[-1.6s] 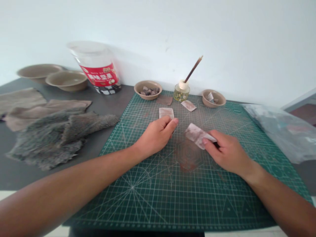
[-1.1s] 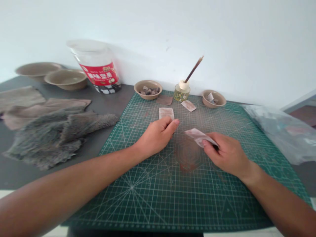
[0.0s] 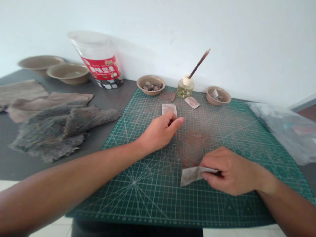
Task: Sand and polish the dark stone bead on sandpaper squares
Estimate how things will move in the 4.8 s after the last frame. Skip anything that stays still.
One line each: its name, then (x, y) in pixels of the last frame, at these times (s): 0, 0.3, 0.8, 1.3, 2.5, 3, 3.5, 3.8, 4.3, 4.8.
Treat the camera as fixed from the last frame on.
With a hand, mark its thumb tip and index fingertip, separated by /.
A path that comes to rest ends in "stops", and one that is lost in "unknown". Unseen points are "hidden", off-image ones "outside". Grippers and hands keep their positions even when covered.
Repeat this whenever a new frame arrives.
large creased sandpaper square: (197, 174) (202, 150) (196, 148) (191, 150) stops
dark stone bead: hidden hidden (174, 123) (192, 142) (191, 147) (190, 148) (191, 145) (189, 144) (186, 142) (189, 155)
left hand: (184, 119)/(175, 129) (183, 118)/(176, 127) (187, 122)/(178, 128) (200, 155)/(197, 137) (182, 152)/(186, 141) (181, 155)/(184, 141) stops
right hand: (203, 175)/(211, 181) (206, 156)/(209, 159) (201, 153)/(199, 148) (204, 145)/(199, 137) (194, 152)/(190, 144) (194, 151)/(189, 150) (194, 151)/(189, 150) (194, 149)/(190, 150) (192, 148)/(190, 150) (193, 152)/(192, 155)

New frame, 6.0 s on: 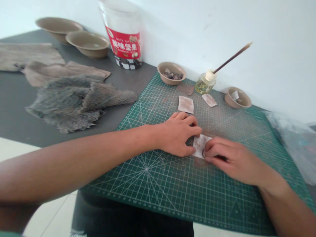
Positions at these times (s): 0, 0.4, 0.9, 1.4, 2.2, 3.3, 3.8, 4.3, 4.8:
dark stone bead: (204, 153) (200, 149) (204, 153) (208, 136) (200, 147) (204, 152) (209, 137) (202, 136) (202, 160)
right hand: (207, 152)/(206, 155) (208, 150)/(207, 153) (207, 150)/(206, 154) (209, 147)/(208, 149) (209, 148)/(207, 151) (207, 148)/(207, 153) (208, 147)/(208, 151) (208, 145)/(207, 148) (207, 154)/(208, 158)

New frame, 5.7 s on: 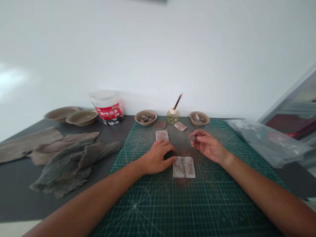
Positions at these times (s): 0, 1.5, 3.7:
dark stone bead: (194, 138) (184, 146) hidden
left hand: (176, 158)/(177, 155) (185, 152)/(184, 140) (176, 148)/(172, 140)
right hand: (197, 138)/(195, 135) (189, 150)/(188, 142) (205, 129)/(204, 127)

